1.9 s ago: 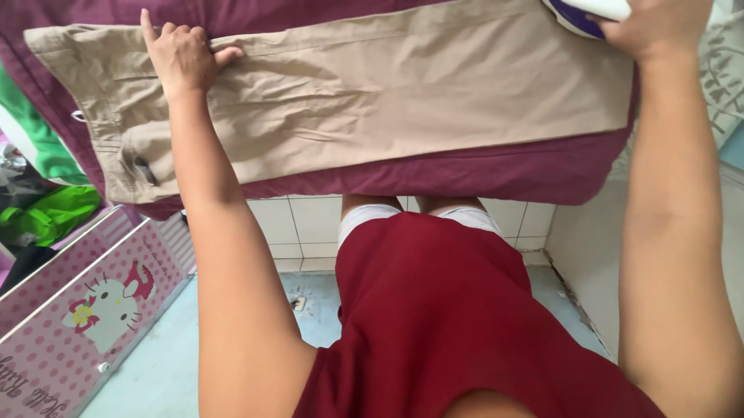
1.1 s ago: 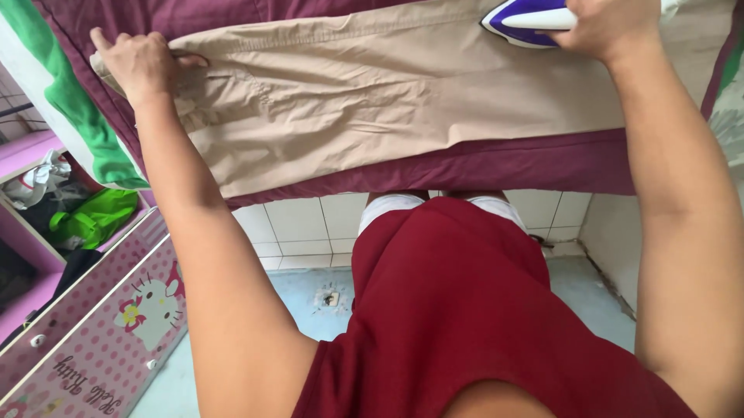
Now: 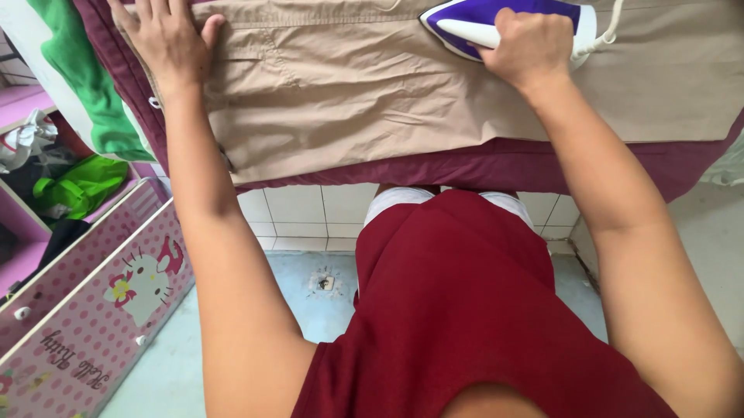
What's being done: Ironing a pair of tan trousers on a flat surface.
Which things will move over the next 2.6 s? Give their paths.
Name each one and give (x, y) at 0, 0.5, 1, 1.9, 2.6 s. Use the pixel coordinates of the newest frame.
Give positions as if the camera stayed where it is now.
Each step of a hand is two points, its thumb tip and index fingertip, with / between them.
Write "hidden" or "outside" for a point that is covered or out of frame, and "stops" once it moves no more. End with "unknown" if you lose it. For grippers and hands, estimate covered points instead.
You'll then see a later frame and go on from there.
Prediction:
purple and white iron: (509, 31) (475, 27) (462, 28) (490, 23) (592, 26)
left hand: (210, 20)/outside (214, 27)/(178, 20) (216, 28)/(181, 22) (213, 31)/(180, 24) (213, 37)/(183, 30)
right hand: (479, 39)/(509, 40) (446, 35)/(467, 30) (430, 33)/(452, 30) (471, 30)/(483, 19) (578, 28)/(594, 25)

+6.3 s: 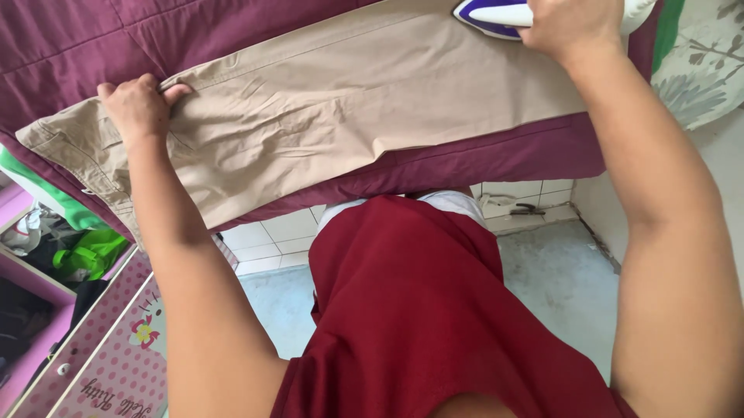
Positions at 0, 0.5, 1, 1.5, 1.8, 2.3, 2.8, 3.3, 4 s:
purple and white iron: (549, 16) (540, 5) (567, 11) (596, 17) (485, 53) (458, 100) (603, 58) (449, 80) (425, 82)
left hand: (190, 96)/(156, 99) (188, 95)/(156, 98) (186, 99)/(155, 105) (150, 161)/(123, 210) (166, 181)/(203, 188) (162, 190)/(187, 192) (157, 190)/(188, 194) (159, 193)/(172, 202) (133, 135)/(112, 155)
right hand: (539, 19)/(544, 8) (529, 6)/(527, 2) unknown

